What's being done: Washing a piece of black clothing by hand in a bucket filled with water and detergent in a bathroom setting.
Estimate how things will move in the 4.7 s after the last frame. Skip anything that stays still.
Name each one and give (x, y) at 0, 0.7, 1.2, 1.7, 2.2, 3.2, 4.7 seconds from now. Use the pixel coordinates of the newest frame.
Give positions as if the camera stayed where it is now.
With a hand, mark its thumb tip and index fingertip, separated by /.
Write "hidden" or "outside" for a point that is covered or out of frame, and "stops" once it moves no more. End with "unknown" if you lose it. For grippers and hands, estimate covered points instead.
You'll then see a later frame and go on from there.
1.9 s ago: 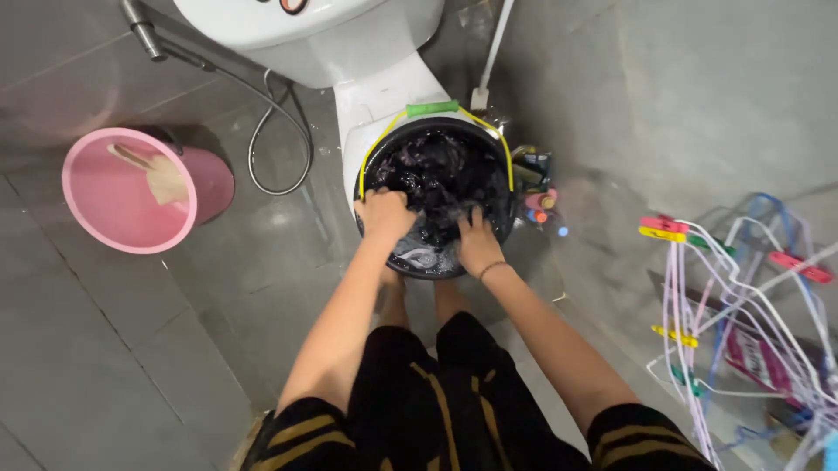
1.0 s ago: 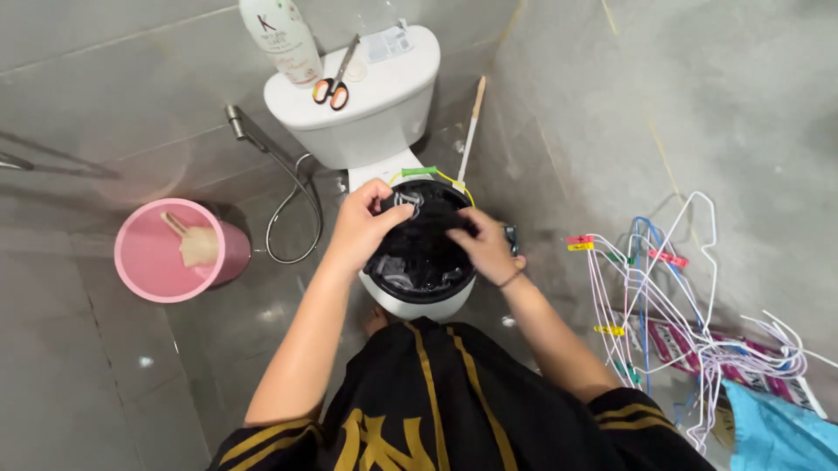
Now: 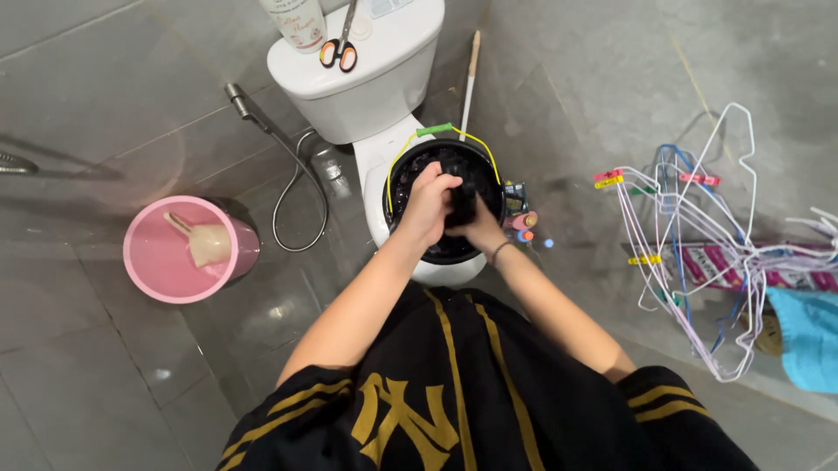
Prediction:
wet black garment: (460, 203) (470, 181) (462, 169) (449, 178) (445, 173) (444, 175) (470, 179)
left hand: (455, 177)/(452, 174) (445, 217)/(416, 170) (437, 171)/(445, 160) (429, 172)/(427, 161) (413, 191)/(411, 175) (406, 160)/(415, 163) (459, 166)/(461, 174)
right hand: (452, 232)/(471, 184) (509, 148)/(505, 146) (489, 149)/(486, 134) (469, 163)/(462, 164) (481, 155)/(475, 155) (486, 150)/(484, 142) (443, 152)/(431, 143)

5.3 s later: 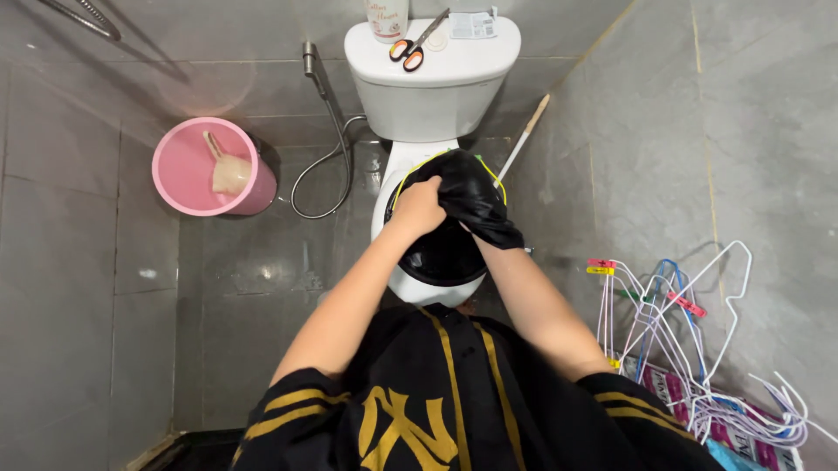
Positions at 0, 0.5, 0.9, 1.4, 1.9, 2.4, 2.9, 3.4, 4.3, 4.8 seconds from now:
wet black garment: (471, 196) (475, 203) (469, 201) (476, 210) (467, 198) (452, 193) (483, 182) (491, 149) (477, 190) (444, 198)
left hand: (439, 208)/(440, 181) (492, 246)/(494, 240) (440, 227)/(445, 201) (498, 265)/(505, 247) (443, 183)/(445, 179) (417, 165)/(416, 161) (421, 195)/(412, 181) (466, 218)/(450, 207) (465, 176)/(464, 203) (393, 162)/(407, 158)
right hand: (449, 181)/(447, 162) (480, 184)/(464, 164) (459, 201)/(450, 156) (448, 191)/(446, 160) (453, 186)/(445, 172) (459, 203)/(450, 199) (543, 156)/(538, 148) (508, 189)/(538, 103) (455, 230)/(489, 197) (487, 186)/(490, 183)

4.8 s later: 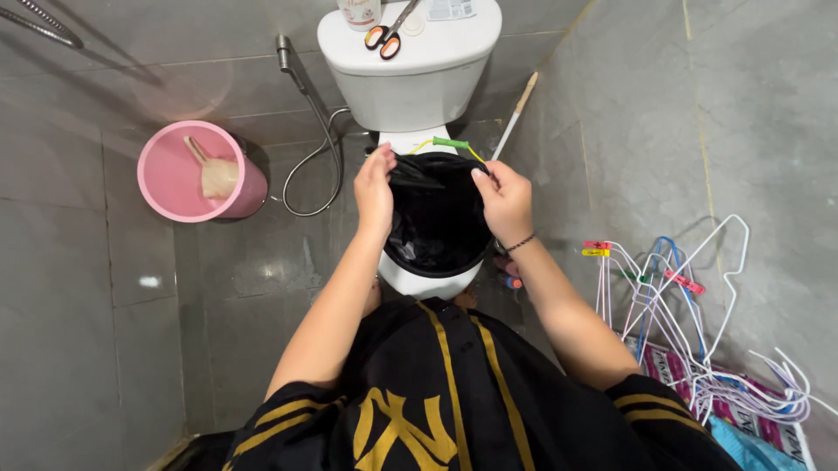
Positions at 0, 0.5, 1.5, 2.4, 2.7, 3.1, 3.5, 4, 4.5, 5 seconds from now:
wet black garment: (433, 190) (463, 177) (475, 179) (500, 204) (486, 198) (476, 189) (459, 175) (436, 175) (422, 179) (416, 188)
left hand: (378, 155)/(393, 150) (448, 163)/(443, 156) (408, 222)/(421, 207) (385, 211)/(385, 194) (362, 223)/(355, 206) (431, 182)/(427, 173) (397, 163)/(387, 180) (440, 147)/(439, 112) (420, 144)/(413, 111) (357, 134)/(362, 132)
right hand: (476, 175)/(479, 171) (491, 133)/(493, 127) (517, 141)/(517, 133) (633, 168)/(627, 157) (603, 149)/(596, 143) (535, 135)/(532, 129) (554, 125)/(555, 125) (433, 212)/(428, 193) (430, 241)/(426, 208) (468, 210)/(465, 226)

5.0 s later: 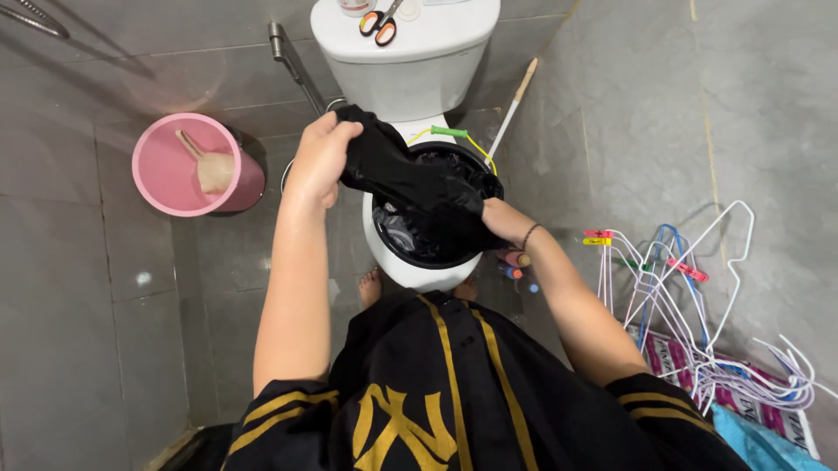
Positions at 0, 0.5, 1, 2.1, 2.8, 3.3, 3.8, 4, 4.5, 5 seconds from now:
wet black garment: (416, 181) (450, 173) (437, 146) (438, 194) (423, 228) (414, 238) (439, 238) (448, 227) (524, 188) (431, 220)
left hand: (356, 126)/(361, 124) (360, 140)/(346, 123) (298, 121)/(271, 76) (421, 188)/(423, 172) (413, 250)/(409, 244) (409, 239)/(406, 223) (415, 258)/(406, 257) (417, 225)/(409, 235) (475, 192)/(456, 178) (421, 259)/(425, 251)
right hand: (469, 202)/(466, 219) (543, 157)/(516, 160) (620, 127)/(648, 104) (462, 206)/(455, 189) (435, 251)/(436, 227) (429, 244)/(439, 234) (466, 250)/(473, 232) (505, 226)/(512, 221) (632, 177)/(640, 144) (442, 248)/(445, 241)

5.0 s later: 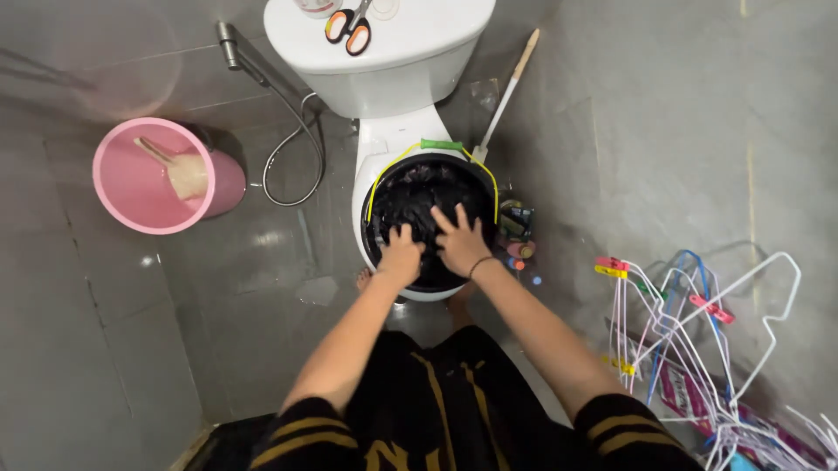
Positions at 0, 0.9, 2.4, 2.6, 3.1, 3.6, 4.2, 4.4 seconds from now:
wet black garment: (427, 220) (425, 241) (421, 244) (434, 209) (434, 236) (432, 235) (430, 215) (403, 276)
left hand: (419, 261)/(422, 251) (415, 260)/(415, 262) (420, 186)/(442, 194) (429, 188)/(443, 195) (424, 199)/(441, 201) (433, 199)/(433, 213) (408, 197)/(431, 216) (405, 211)/(421, 210)
right hand: (439, 252)/(442, 244) (426, 254)/(427, 255) (392, 316)/(403, 300) (421, 229)/(432, 225) (406, 266)/(409, 258) (400, 267)/(405, 260) (429, 237)/(445, 208) (391, 316)/(396, 291)

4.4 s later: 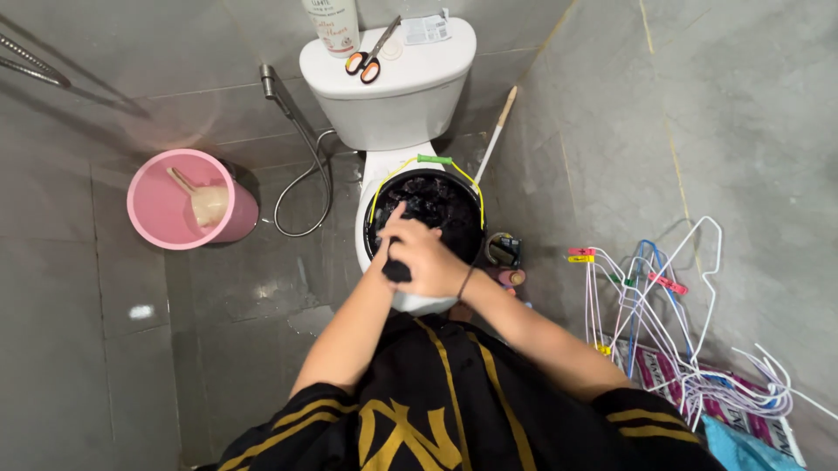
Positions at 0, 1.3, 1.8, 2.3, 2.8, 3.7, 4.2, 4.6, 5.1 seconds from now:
wet black garment: (401, 259) (427, 229) (397, 244) (425, 214) (435, 212) (424, 215) (439, 194) (405, 241) (416, 202)
left hand: (402, 213)/(416, 213) (414, 201)/(432, 210) (397, 200)/(422, 215) (414, 205)/(422, 202) (419, 198)/(428, 204) (411, 192)/(418, 198) (419, 166)/(422, 166) (410, 198)/(428, 201) (413, 205)/(424, 204)
right hand: (392, 276)/(396, 253) (427, 249)/(425, 197) (387, 292)/(399, 272) (423, 216)/(429, 208) (435, 223)/(446, 205) (408, 232)/(421, 216) (436, 188)/(437, 174) (400, 253)/(406, 243) (410, 194)/(417, 187)

